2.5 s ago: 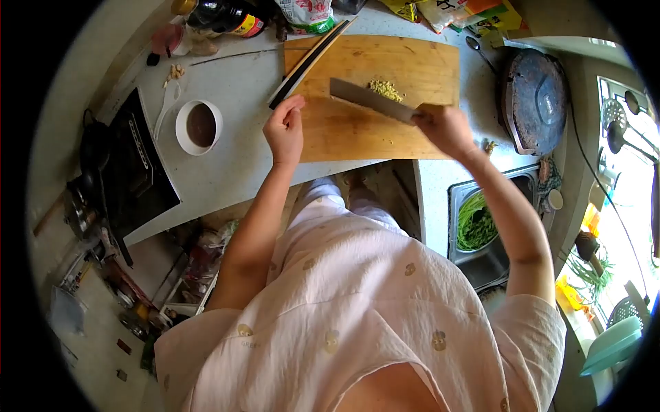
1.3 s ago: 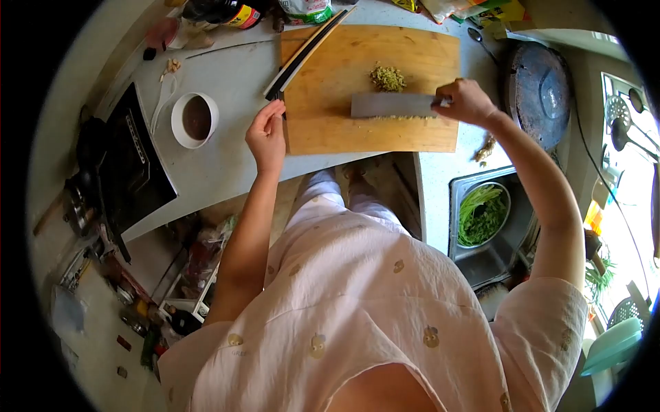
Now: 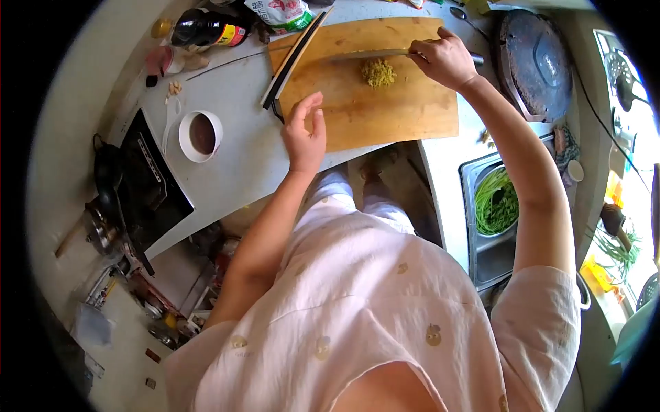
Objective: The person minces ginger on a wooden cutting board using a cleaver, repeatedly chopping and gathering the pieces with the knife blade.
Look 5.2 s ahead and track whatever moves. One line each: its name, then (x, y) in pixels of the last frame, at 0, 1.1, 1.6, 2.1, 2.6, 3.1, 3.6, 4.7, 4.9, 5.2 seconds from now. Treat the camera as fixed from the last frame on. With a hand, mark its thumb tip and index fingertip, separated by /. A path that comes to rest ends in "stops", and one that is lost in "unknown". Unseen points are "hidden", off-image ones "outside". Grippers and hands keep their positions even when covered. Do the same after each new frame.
steel cleaver with black handle: (379, 54) (404, 82) (396, 90) (425, 68) (436, 88) (435, 112) (438, 126) (444, 126) (450, 128) (433, 124)
left hand: (317, 111)/(317, 95) (361, 112)/(368, 58) (352, 121)/(361, 64) (404, 149)/(414, 108) (401, 128)/(402, 84) unknown
right hand: (412, 53)/(417, 52) (425, 86)/(431, 90) (418, 103)/(427, 104) (431, 99)/(434, 111) (438, 113)/(442, 126) (440, 142)/(443, 161) (465, 147)/(464, 147) (486, 148)/(484, 148) (489, 158)/(490, 160) (476, 154)/(477, 157)

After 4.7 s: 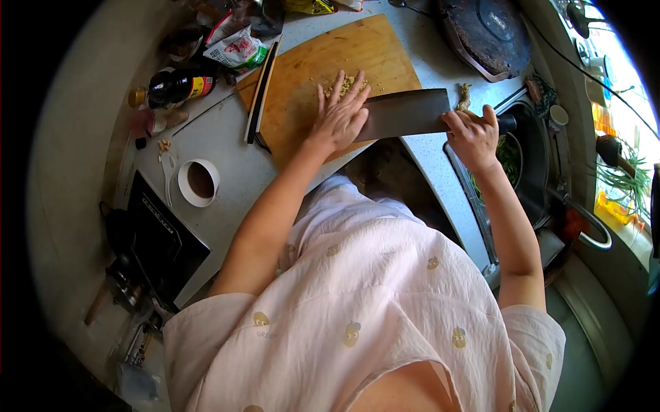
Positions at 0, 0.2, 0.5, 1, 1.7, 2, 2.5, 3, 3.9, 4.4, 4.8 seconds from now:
steel cleaver with black handle: (408, 113) (415, 114) (398, 115) (403, 106) (379, 54) (364, 87) (339, 83) (385, 82) (342, 118) (372, 120) (357, 90)
left hand: (365, 110)/(367, 87) (339, 90)/(353, 72) (317, 81)/(361, 74) (294, 95)/(311, 71) (341, 109)/(336, 110) (317, 117)/(309, 127) (293, 121)/(291, 128) (334, 99)/(333, 96) (291, 109)/(280, 97) (279, 123)/(271, 112) (285, 124)/(274, 108)
right hand: (455, 121)/(451, 121) (460, 129)/(460, 130) (447, 130)/(447, 132) (448, 123)/(448, 125) (418, 67)/(414, 64) (407, 83)/(403, 83) (376, 64)/(373, 65) (418, 113)/(412, 100) (371, 141)/(371, 138) (409, 122)/(414, 118) (392, 78)/(396, 73)

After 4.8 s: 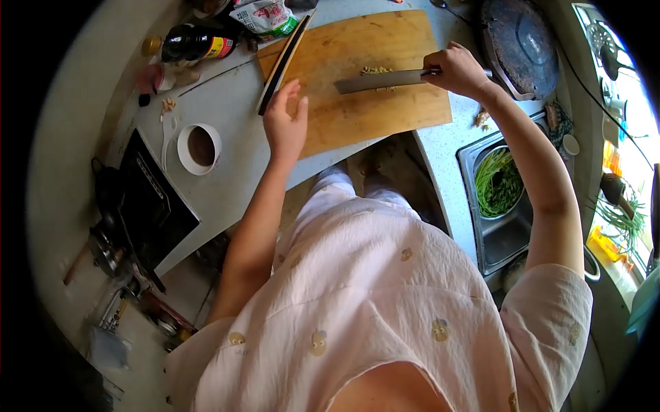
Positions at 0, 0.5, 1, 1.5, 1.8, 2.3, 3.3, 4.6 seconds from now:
steel cleaver with black handle: (386, 79) (399, 91) (398, 91) (391, 100) (389, 98) (398, 96) (382, 101) (381, 93)
left hand: (305, 99)/(297, 81) (363, 111)/(365, 67) (356, 106)/(362, 64) (353, 109)/(358, 63) (350, 102)/(354, 56) (361, 112)/(374, 67) (343, 108)/(346, 61) (343, 95)/(348, 48)
right hand: (425, 75)/(429, 71) (428, 95)/(430, 97) (427, 99)/(431, 102) (421, 114)/(425, 116) (422, 118)/(421, 118) (423, 105)/(426, 107) (415, 120)/(414, 116) (410, 99)/(415, 106)

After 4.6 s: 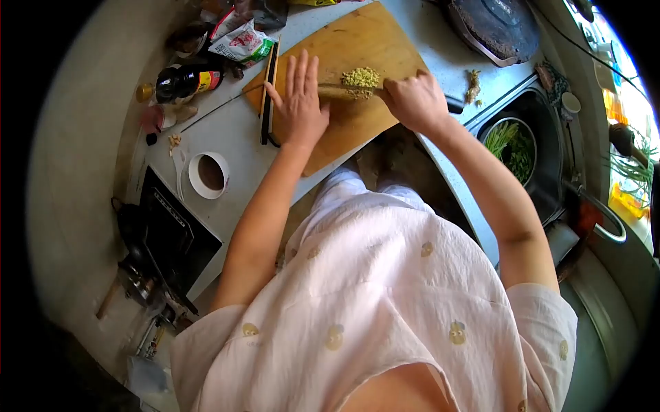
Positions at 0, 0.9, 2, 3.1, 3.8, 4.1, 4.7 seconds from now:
steel cleaver with black handle: (359, 91) (355, 84) (357, 81) (373, 67) (359, 82) (360, 90) (372, 80)
left hand: (326, 101)/(316, 57) (321, 102)/(312, 55) (325, 99)/(315, 52) (337, 80)/(340, 35) (320, 100)/(316, 58) (321, 109)/(317, 65) (338, 95)/(336, 48)
right hand: (387, 91)/(395, 96) (385, 96)/(389, 95) (379, 88)/(393, 88) (392, 73)/(403, 74) (390, 84)/(395, 88) (391, 96)/(392, 96) (397, 85)/(401, 85)

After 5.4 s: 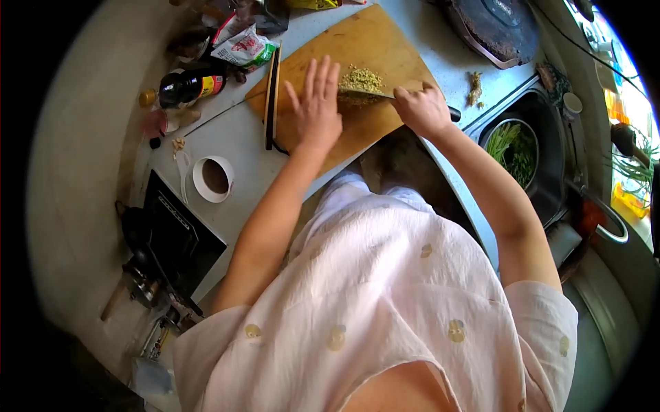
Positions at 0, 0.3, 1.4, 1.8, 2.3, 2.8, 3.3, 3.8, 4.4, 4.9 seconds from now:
steel cleaver with black handle: (371, 95) (357, 99) (354, 88) (354, 81) (355, 70) (373, 88) (360, 97) (373, 92) (367, 86) (354, 72)
left hand: (338, 112)/(334, 64) (325, 121)/(314, 71) (322, 108)/(311, 69) (322, 104)/(312, 63) (323, 95)/(315, 54) (345, 115)/(339, 71) (331, 126)/(320, 80) (342, 113)/(341, 67) (337, 110)/(329, 67) (331, 99)/(316, 57)
right hand: (394, 101)/(402, 103) (386, 107)/(390, 106) (380, 87)/(386, 87) (375, 79)/(386, 77) (375, 70)/(388, 69) (392, 86)/(404, 89) (382, 101)/(395, 100) (394, 95)/(407, 97) (388, 88)/(399, 86) (379, 75)/(389, 74)

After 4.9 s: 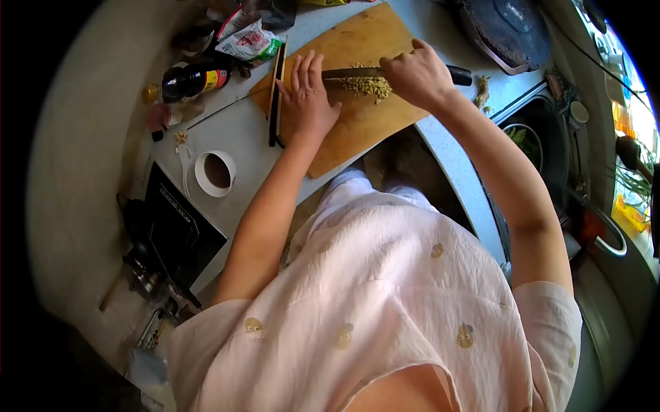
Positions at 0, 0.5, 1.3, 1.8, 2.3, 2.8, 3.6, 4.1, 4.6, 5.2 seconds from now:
steel cleaver with black handle: (361, 72) (375, 61) (368, 83) (368, 77) (401, 87) (419, 103) (418, 114) (416, 119) (425, 104) (435, 75)
left hand: (337, 98)/(322, 56) (353, 95)/(341, 51) (350, 116)/(341, 70) (369, 118)/(340, 73) (397, 139)/(395, 99) (343, 86)/(346, 65) (411, 130)/(401, 78) (326, 76)/(382, 71) (328, 94)/(364, 80) (372, 151)/(371, 113)
right hand: (386, 76)/(396, 75) (395, 57)/(399, 55) (387, 83)/(400, 81) (398, 93)/(414, 100) (416, 104)/(426, 122) (448, 138)/(453, 135) (461, 124)/(458, 126) (462, 135)/(464, 140) (468, 124)/(467, 127) (461, 115)/(460, 104)

